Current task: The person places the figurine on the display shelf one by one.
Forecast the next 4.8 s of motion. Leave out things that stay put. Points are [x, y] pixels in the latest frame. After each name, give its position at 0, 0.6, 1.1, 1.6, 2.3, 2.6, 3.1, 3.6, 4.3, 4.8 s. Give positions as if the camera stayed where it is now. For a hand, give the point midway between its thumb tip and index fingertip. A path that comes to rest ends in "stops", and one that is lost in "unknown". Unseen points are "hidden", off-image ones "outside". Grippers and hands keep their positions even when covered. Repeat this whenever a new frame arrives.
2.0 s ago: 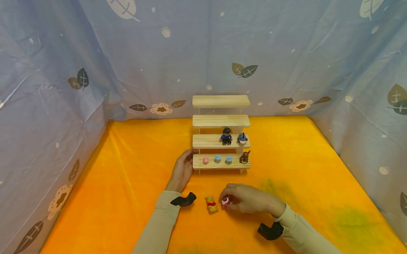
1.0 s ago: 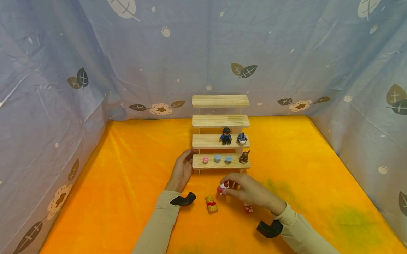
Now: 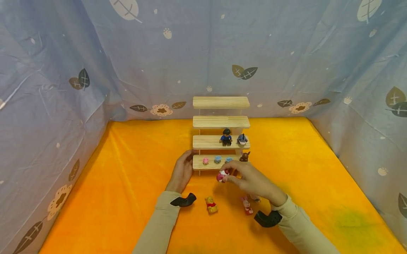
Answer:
pink and white bear cake figurine: [223, 176] [220, 157] [218, 143] [216, 133] [213, 124] [211, 124] [207, 129] [206, 132] [206, 136] [205, 139]
right hand: [223, 176] [223, 157] [220, 142] [218, 132] [214, 121] [211, 123] [208, 127] [206, 130] [206, 134] [205, 137]

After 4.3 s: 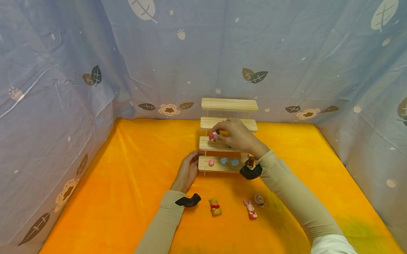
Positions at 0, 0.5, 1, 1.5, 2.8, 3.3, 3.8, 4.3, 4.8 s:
right hand: [214, 135] [213, 138] [213, 140] [213, 140] [218, 157] [218, 176] [217, 189] [215, 201] [213, 204]

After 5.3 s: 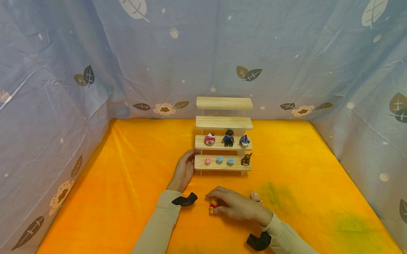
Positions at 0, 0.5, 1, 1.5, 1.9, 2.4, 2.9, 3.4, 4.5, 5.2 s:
yellow Winnie the Pooh figurine: [213, 207] [214, 208] [212, 209] [210, 210] [210, 208] [215, 198] [218, 188] [225, 174] [238, 149] [246, 129]
right hand: [209, 206] [210, 209] [210, 207] [208, 210] [210, 207] [215, 197] [220, 187] [228, 172] [241, 146] [248, 124]

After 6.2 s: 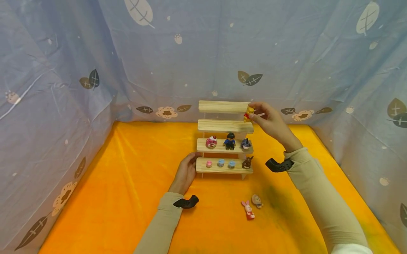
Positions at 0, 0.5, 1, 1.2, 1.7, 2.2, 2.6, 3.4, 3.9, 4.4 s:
yellow Winnie the Pooh figurine: [249, 115] [247, 116] [246, 119] [245, 121] stops
right hand: [251, 110] [249, 112] [249, 115] [248, 116] [247, 117] [247, 118] [247, 118] [247, 119] [256, 118] [263, 130]

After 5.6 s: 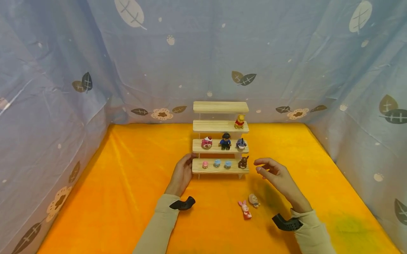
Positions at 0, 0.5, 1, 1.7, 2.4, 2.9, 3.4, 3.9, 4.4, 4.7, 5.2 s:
beige round-headed figurine: [254, 200] [254, 200] [254, 200] [254, 200] [252, 199] [252, 198] [251, 191] stops
right hand: [259, 166] [256, 174] [251, 181] [249, 187] [250, 195] [251, 196] [250, 191] stops

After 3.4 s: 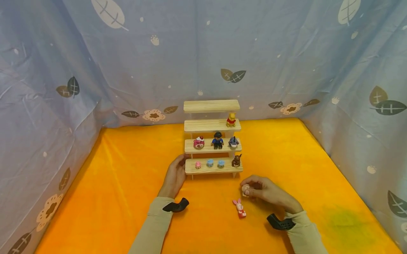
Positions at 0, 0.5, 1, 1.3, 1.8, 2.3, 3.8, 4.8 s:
beige round-headed figurine: [245, 190] [244, 188] [244, 186] [243, 189] [244, 189] [242, 185] [232, 134] [227, 110]
right hand: [244, 189] [244, 188] [243, 186] [243, 190] [244, 189] [243, 184] [234, 132] [226, 109]

